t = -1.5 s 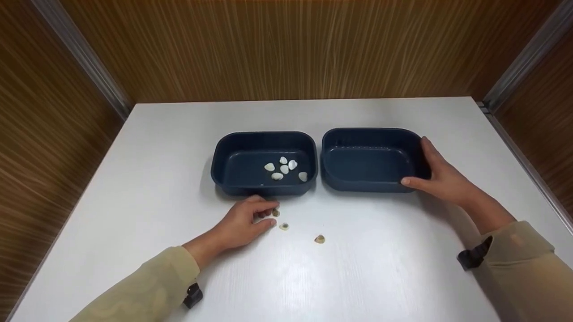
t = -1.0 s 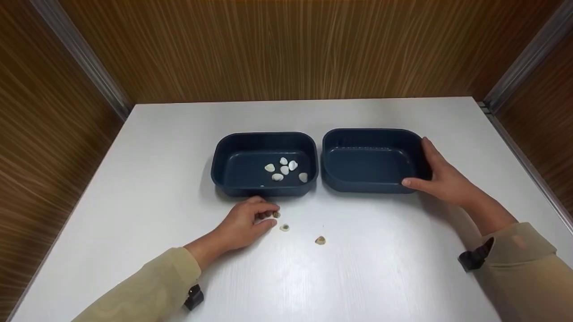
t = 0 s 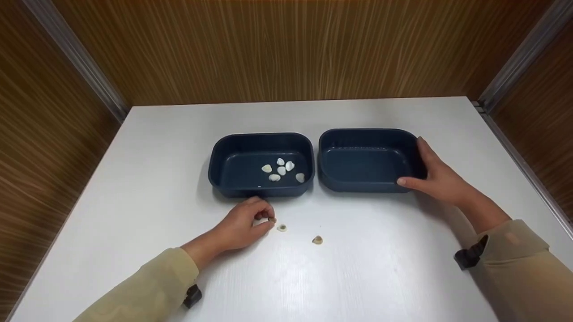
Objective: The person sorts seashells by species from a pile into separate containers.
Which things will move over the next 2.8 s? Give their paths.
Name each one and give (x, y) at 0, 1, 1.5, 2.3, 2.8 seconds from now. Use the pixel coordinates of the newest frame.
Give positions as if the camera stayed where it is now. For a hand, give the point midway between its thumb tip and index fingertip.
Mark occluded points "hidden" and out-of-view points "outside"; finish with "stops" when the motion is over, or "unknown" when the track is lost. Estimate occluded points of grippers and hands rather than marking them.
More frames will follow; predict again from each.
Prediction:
small tan seashell: (273, 220) (271, 222) (268, 220) (314, 170) (338, 151)
left hand: (277, 219) (275, 221) (272, 220) (319, 168) (341, 149)

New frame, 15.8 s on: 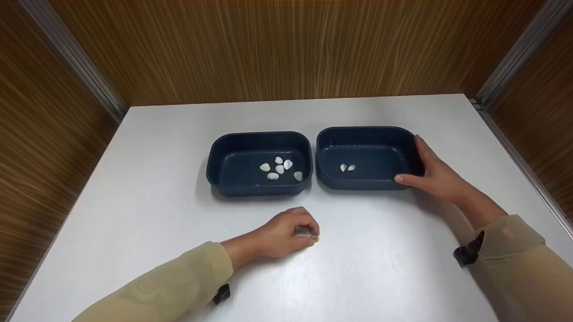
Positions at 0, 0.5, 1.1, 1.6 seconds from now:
small golden-brown seashell: (316, 238) (314, 233) (316, 228) (321, 211)
left hand: (319, 236) (318, 231) (319, 227) (325, 212)

